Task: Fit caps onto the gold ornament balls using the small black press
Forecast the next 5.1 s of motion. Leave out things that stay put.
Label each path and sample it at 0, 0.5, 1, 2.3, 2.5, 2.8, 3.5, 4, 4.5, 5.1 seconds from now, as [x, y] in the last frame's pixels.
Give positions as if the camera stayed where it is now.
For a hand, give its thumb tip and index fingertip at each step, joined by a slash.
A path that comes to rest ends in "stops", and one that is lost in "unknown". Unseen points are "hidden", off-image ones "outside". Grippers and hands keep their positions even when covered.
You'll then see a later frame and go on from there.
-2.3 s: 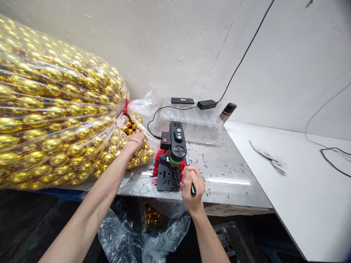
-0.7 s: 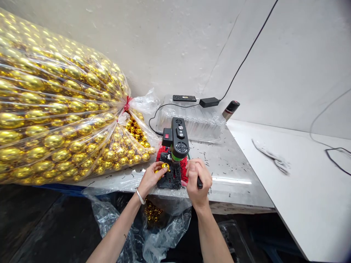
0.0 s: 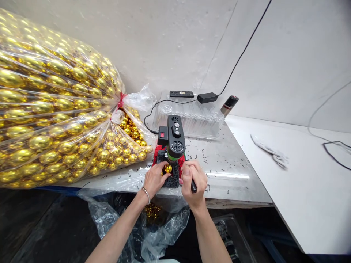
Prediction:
black press lever handle: [194, 186] [188, 190] [183, 190] [192, 187] [192, 187] [192, 187] [185, 191] [195, 185] [193, 185] [191, 188]
gold ornament ball: hidden hidden hidden [152, 182] [161, 171] [167, 168] [169, 166] [166, 169] [154, 222] hidden
left hand: [169, 172]/[168, 163] [170, 171]/[168, 163] [170, 171]/[168, 164] [156, 182]/[157, 175] [167, 171]/[164, 165] [169, 170]/[168, 163] [173, 172]/[171, 165] [171, 174]/[170, 165] [149, 155]/[152, 149] [143, 138]/[140, 135]
right hand: [187, 170]/[182, 181] [183, 177]/[178, 183] [181, 181]/[176, 184] [186, 170]/[182, 182] [186, 171]/[181, 181] [185, 172]/[180, 181] [183, 180]/[177, 183] [188, 170]/[183, 181] stops

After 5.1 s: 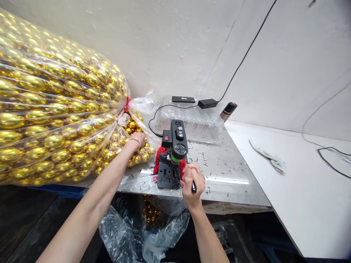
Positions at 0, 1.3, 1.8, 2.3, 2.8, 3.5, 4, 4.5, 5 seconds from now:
gold ornament ball: hidden [158, 164] [158, 167] [157, 166] [164, 167] [170, 170] [171, 170] [171, 170] [159, 210]
gold ornament ball: hidden [149, 176] [150, 177] [151, 177] [158, 177] hidden hidden hidden [148, 227]
left hand: [146, 140]/[143, 138] [156, 165]/[160, 159] [156, 166]/[159, 163] [155, 162]/[159, 160] [169, 167]/[164, 163] [174, 175]/[172, 167] [174, 174]/[173, 167] [173, 173]/[171, 165] [156, 203]/[159, 216]
right hand: [189, 172]/[185, 183] [188, 173]/[184, 185] [188, 174]/[183, 184] [188, 174]/[183, 183] [188, 175]/[183, 184] [187, 175]/[182, 182] [185, 180]/[180, 184] [188, 175]/[184, 184] [189, 172]/[185, 184]

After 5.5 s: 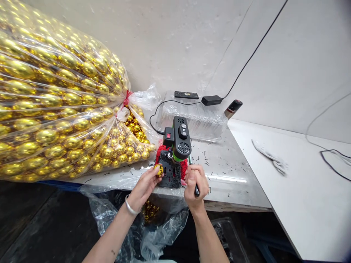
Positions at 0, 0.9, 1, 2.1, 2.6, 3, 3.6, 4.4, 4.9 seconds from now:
gold ornament ball: [159, 169] [171, 169] [172, 169] [164, 202] hidden hidden hidden hidden hidden
gold ornament ball: hidden hidden hidden hidden hidden hidden hidden [150, 149] [163, 166]
gold ornament ball: hidden hidden hidden hidden hidden hidden hidden [139, 161] [154, 175]
left hand: [162, 168]/[162, 167] [174, 172]/[172, 164] [174, 173]/[172, 164] [166, 195]/[164, 182] [154, 146]/[153, 144] [154, 142]/[152, 143] [156, 145]/[152, 145] [148, 148]/[152, 145] [164, 163]/[164, 161]

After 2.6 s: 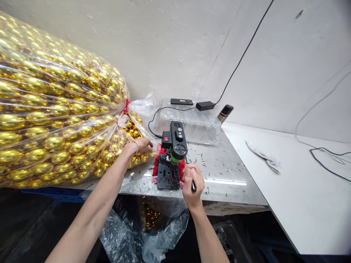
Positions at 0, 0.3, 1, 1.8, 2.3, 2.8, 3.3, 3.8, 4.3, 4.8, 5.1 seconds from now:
black press lever handle: [194, 186] [193, 186] [193, 186] [193, 187] [194, 186] [199, 178] [200, 177] [200, 178] [190, 189] stops
gold ornament ball: hidden hidden hidden [149, 152] [162, 168] [168, 169] [164, 168] [169, 170] stops
gold ornament ball: hidden hidden hidden [140, 164] [154, 177] hidden hidden hidden hidden hidden hidden
left hand: [153, 150]/[152, 148] [153, 146]/[151, 147] [155, 149]/[151, 149] [147, 151]/[152, 148] [163, 165]/[163, 164] [173, 171]/[169, 164] [168, 171]/[166, 164] [171, 174]/[170, 165] stops
right hand: [188, 172]/[185, 182] [188, 172]/[184, 182] [188, 173]/[184, 183] [188, 173]/[184, 184] [189, 172]/[184, 181] [193, 163]/[189, 175] [193, 162]/[189, 175] [193, 164]/[189, 176] [186, 177]/[182, 184] [186, 181]/[179, 184] [187, 177]/[182, 184]

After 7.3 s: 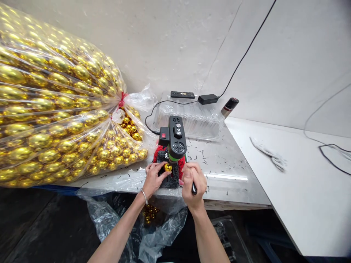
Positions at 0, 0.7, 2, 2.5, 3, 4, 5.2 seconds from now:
gold ornament ball: [168, 167] [168, 169] [164, 186] hidden hidden hidden hidden
gold ornament ball: hidden hidden hidden hidden hidden [154, 174] [167, 168]
left hand: [168, 171]/[167, 163] [169, 173]/[168, 165] [166, 192]/[164, 181] [144, 148]/[146, 148] [140, 137]/[141, 131] [151, 170]/[156, 169] [169, 171]/[166, 163]

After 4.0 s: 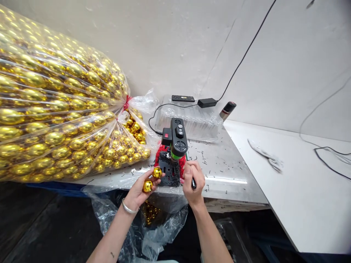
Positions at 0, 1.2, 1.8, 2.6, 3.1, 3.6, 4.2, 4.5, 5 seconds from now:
black press lever handle: [193, 183] [194, 183] [186, 187] [193, 183] [193, 183] [192, 184] [187, 187] [183, 187] [196, 179]
gold ornament ball: [157, 172] [169, 168] [171, 168] [156, 211] hidden hidden hidden hidden hidden
gold ornament ball: [148, 186] hidden hidden [145, 229] [159, 178] [167, 167] [170, 168] [170, 169] [164, 200]
left hand: [155, 169]/[159, 168] [171, 170]/[168, 163] [172, 171]/[170, 164] [156, 205]/[156, 216] [160, 179]/[161, 172] [170, 169]/[168, 162] [171, 171]/[170, 163] [171, 171]/[171, 164] [165, 205]/[166, 191]
right hand: [188, 169]/[183, 178] [188, 169]/[184, 177] [184, 177]/[179, 181] [189, 169]/[184, 178] [188, 170]/[184, 179] [187, 171]/[183, 180] [184, 176]/[179, 181] [182, 178]/[177, 182] [191, 164]/[186, 176]

